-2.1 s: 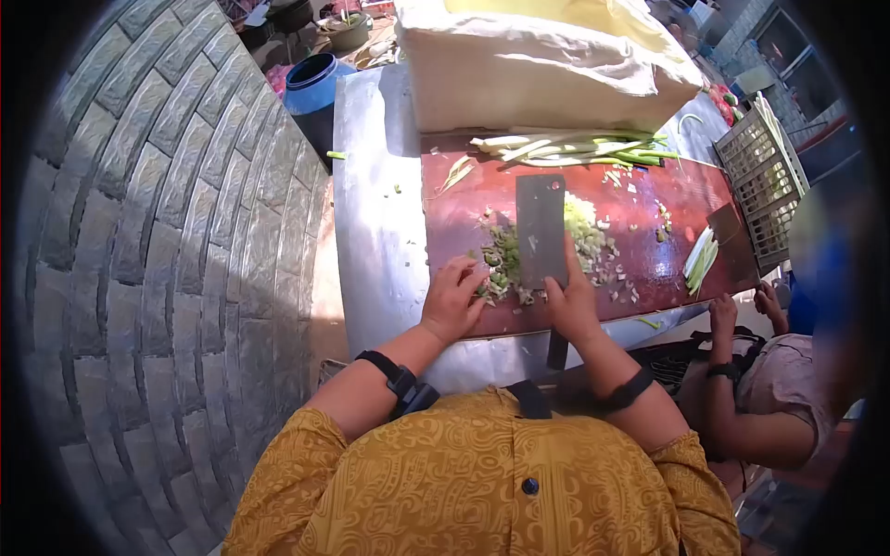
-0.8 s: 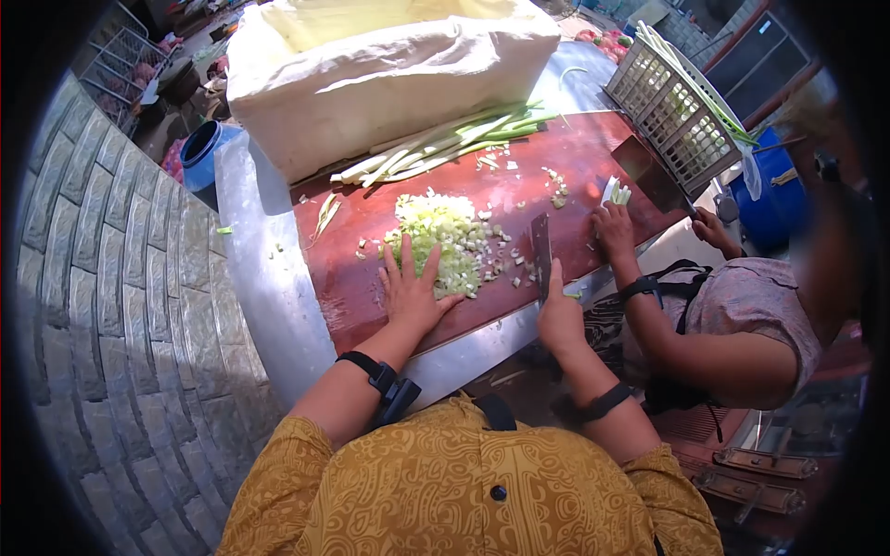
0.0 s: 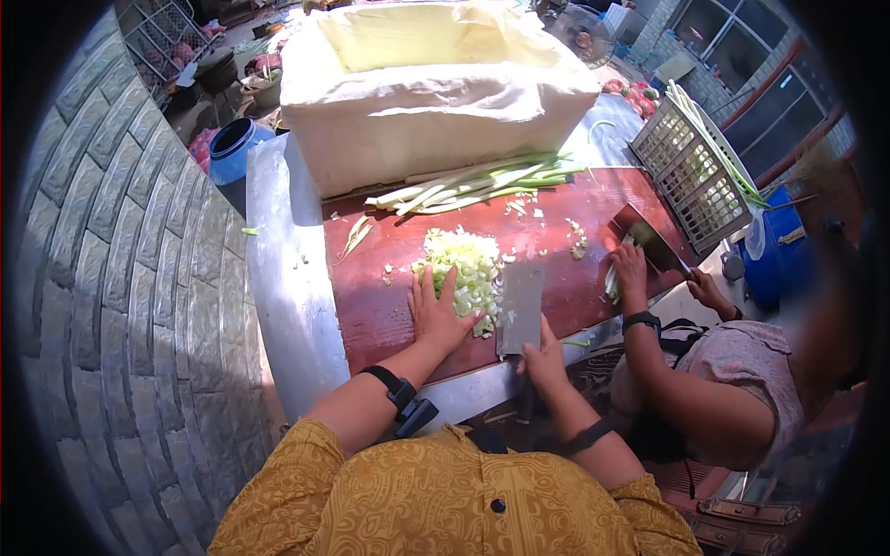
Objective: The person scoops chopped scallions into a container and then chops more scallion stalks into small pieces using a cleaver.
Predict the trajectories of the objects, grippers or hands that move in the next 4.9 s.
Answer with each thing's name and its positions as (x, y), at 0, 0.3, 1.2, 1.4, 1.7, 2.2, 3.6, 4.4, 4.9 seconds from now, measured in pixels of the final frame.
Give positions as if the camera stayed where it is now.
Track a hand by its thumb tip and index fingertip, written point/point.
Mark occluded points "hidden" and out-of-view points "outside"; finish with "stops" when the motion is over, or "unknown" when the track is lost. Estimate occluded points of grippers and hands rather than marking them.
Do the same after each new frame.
steel cleaver with black handle: (521, 313) (489, 320) (490, 243) (499, 151) (476, 15) (485, 55) (480, 280) (513, 58) (504, 40)
pile of chopped scallions: (463, 271) (457, 268) (468, 199) (472, 114) (440, 17) (450, 238) (462, 249) (494, 28) (403, 63)
left hand: (479, 312)/(451, 266) (490, 308)/(469, 281) (495, 224)/(470, 192) (504, 120)/(473, 90) outside (422, 51)/(422, 69) (478, 271)/(466, 251) (510, 32)/(485, 14) (399, 15)/(380, 14)
right hand: (525, 345)/(539, 310) (485, 352)/(495, 313) (481, 293)/(493, 236) (493, 190)/(499, 139) (481, 27)/(476, 28) (500, 70)/(492, 55) (474, 314)/(483, 279) (498, 86)/(500, 59) (507, 52)/(501, 43)

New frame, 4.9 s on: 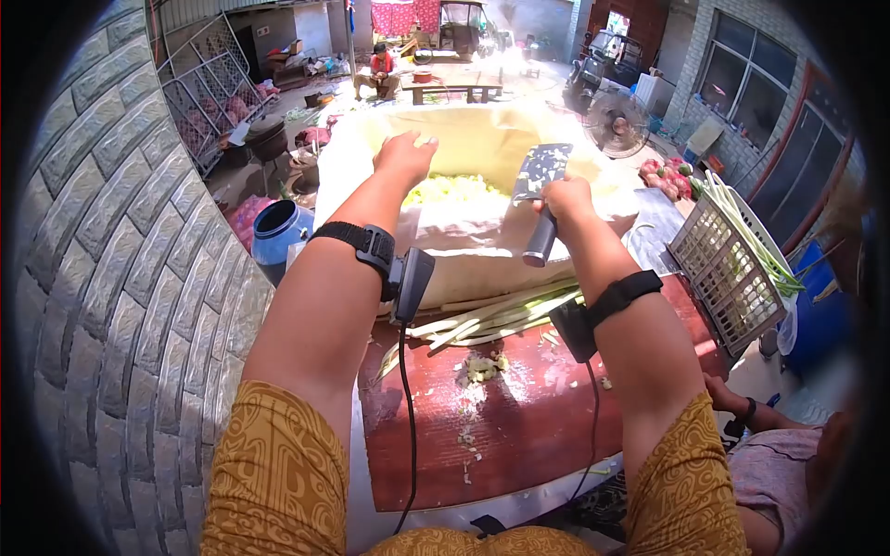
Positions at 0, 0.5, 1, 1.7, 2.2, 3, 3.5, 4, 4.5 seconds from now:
steel cleaver with black handle: (542, 174) (539, 360) (529, 371) (468, 400) (490, 385) (533, 456) (497, 455) (472, 437) (491, 268)
left hand: (433, 140)/(415, 134) (478, 344)/(478, 329) (480, 381)/(483, 360) (430, 414)/(433, 395) (437, 419)/(435, 395) (453, 485)/(453, 431) (475, 435)/(455, 402) (475, 437)/(466, 412) (504, 269)/(501, 233)
right hand: (545, 188)/(539, 177) (552, 401)/(557, 356) (544, 414)/(543, 379) (514, 429)/(488, 407) (531, 417)/(513, 385) (541, 485)/(553, 453) (497, 486)/(511, 455) (464, 475)/(474, 445) (476, 320)/(485, 276)

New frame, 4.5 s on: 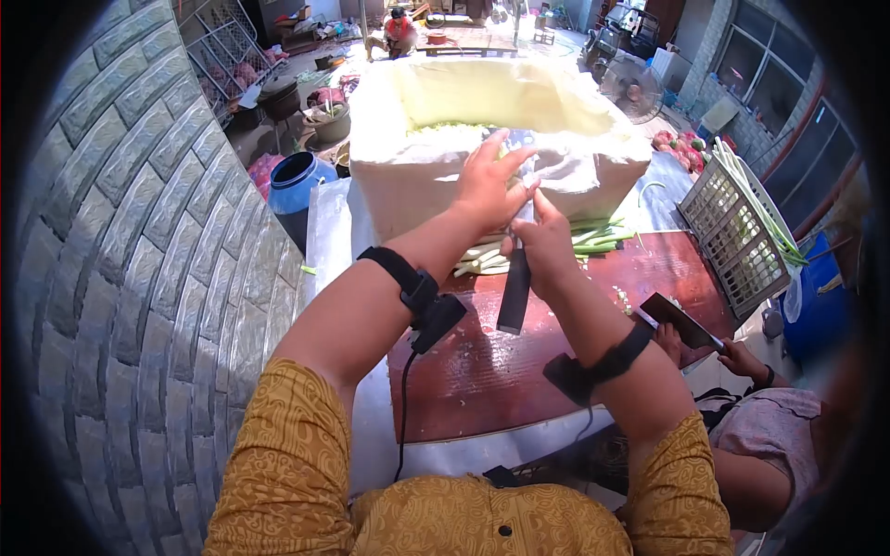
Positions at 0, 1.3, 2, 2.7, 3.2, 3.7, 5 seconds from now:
steel cleaver with black handle: (523, 178) (482, 131) (484, 132) (504, 116) (508, 107) (496, 86) (503, 108)
left hand: (533, 181)/(531, 151) (432, 96)/(426, 91) (450, 94)/(430, 113) (482, 122)/(461, 119) (419, 108)/(418, 96) (462, 77)/(480, 94) (509, 117)/(481, 97)
right hand: (510, 222)/(516, 187) (506, 153)/(494, 131) (505, 154)/(498, 137) (512, 144)/(508, 125) (513, 132)/(511, 117) (499, 117)/(499, 107) (511, 154)/(510, 148)

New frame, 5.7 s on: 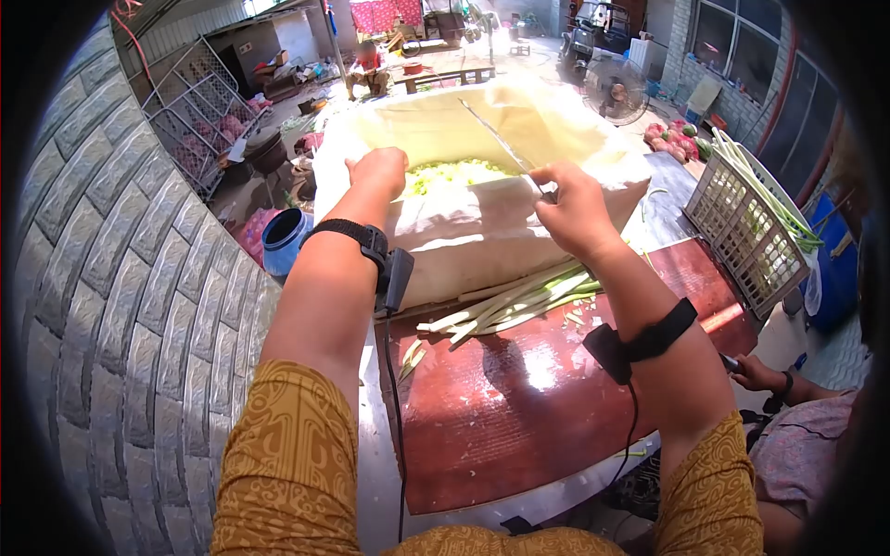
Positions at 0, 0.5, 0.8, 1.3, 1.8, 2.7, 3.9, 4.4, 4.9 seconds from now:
steel cleaver with black handle: (503, 147) (536, 170) (510, 281) (557, 453) (566, 483) (626, 474) (625, 447) (621, 459) (621, 456)
slender scallion stalk: hidden hidden hidden hidden hidden (537, 321) (525, 349) (440, 418) (396, 518)
left hand: (390, 171)/(393, 166) (381, 174)/(383, 154) (380, 149)/(380, 139) (433, 386)/(450, 376) (197, 425)/(179, 413) (499, 303)/(495, 288) (439, 416)/(436, 404) (413, 497)/(422, 485) (380, 526)/(395, 521)
right hand: (543, 199)/(536, 179) (556, 236)/(550, 215) (542, 375)/(532, 339) (577, 510)/(573, 486) (576, 538)/(575, 519) (630, 529)/(629, 511) (635, 500)/(631, 482) (628, 507)/(624, 490) (627, 502)/(622, 487)

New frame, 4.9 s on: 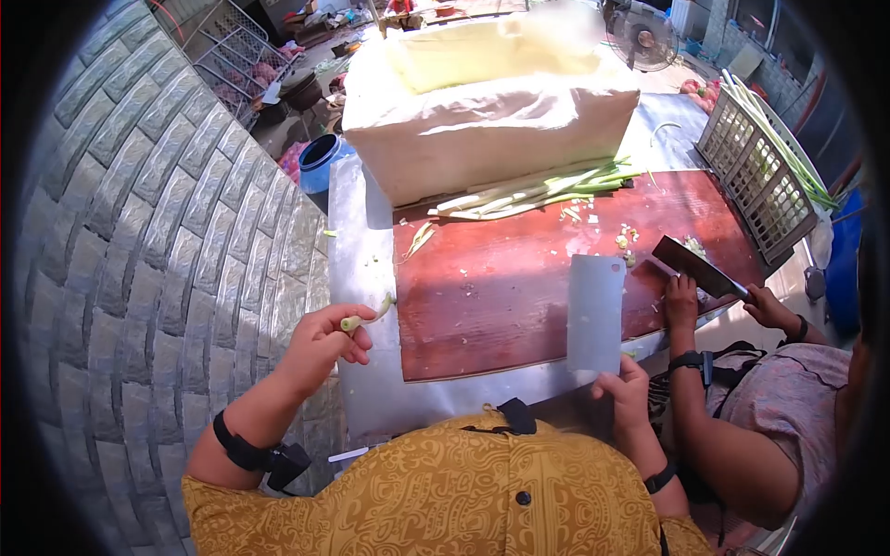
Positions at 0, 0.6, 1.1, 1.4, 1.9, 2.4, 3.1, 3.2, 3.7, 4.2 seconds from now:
steel cleaver with black handle: (595, 320) (627, 336) (549, 331) (503, 326) (495, 317) (522, 299) (607, 343) (599, 340) (554, 301) (546, 300)
slender scallion stalk: (370, 314) (493, 306) (484, 302) (482, 307) (480, 307) (473, 281) (525, 276) (515, 289) (478, 319) (471, 316)
left hand: (354, 318)/(371, 323) (548, 311)/(539, 301) (457, 311)/(459, 295) (455, 317)/(458, 308) (457, 315)/(458, 310) (447, 287)/(450, 279) (538, 287)/(537, 277) (529, 297)/(530, 287) (483, 331)/(489, 316) (471, 327)/(475, 314)
right hand: (601, 374)/(598, 357) (624, 393)/(625, 373) (570, 385)/(573, 348) (535, 372)/(527, 331) (525, 357)/(515, 321) (537, 351)/(543, 310) (603, 399)/(623, 364) (598, 393)/(616, 357) (558, 337)/(568, 305) (562, 357)/(575, 321)

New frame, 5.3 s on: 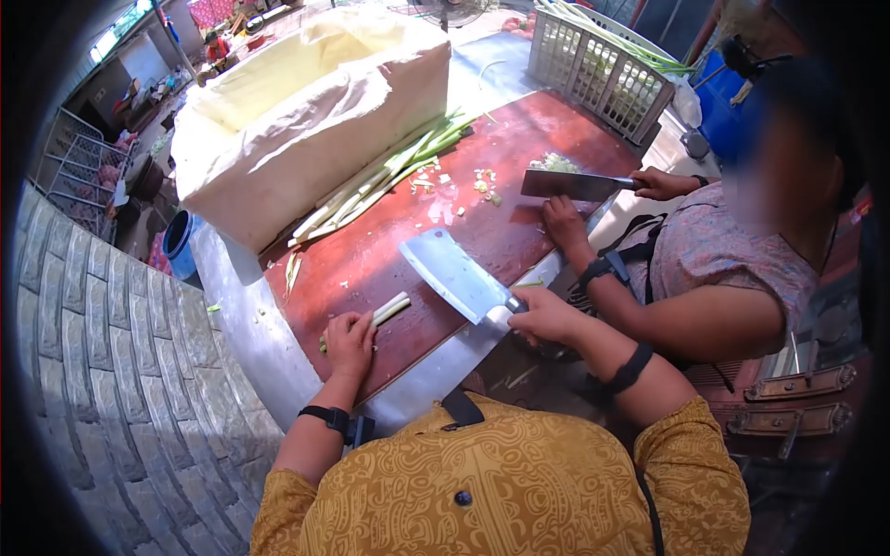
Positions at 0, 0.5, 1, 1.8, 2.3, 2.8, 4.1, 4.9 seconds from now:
steel cleaver with black handle: (456, 277) (468, 310) (462, 309) (487, 308) (472, 304) (458, 293) (394, 272) (405, 248)
thick scallion stalk: hidden hidden (364, 187) (381, 168) (365, 157) (365, 280) (368, 274) (365, 297)
left hand: (372, 329)/(371, 315) (379, 329)/(376, 315) (358, 236)/(349, 221) (365, 172)/(361, 172) (316, 204)/(315, 202) (320, 323)/(317, 317) (334, 313)/(334, 311) (336, 322)/(335, 314)
right hand: (512, 324)/(505, 317) (524, 357)/(517, 346) (514, 355)/(507, 344) (533, 357)/(529, 347) (518, 357)/(516, 346) (506, 329)/(501, 331) (439, 290)/(449, 289) (445, 284)/(455, 281)

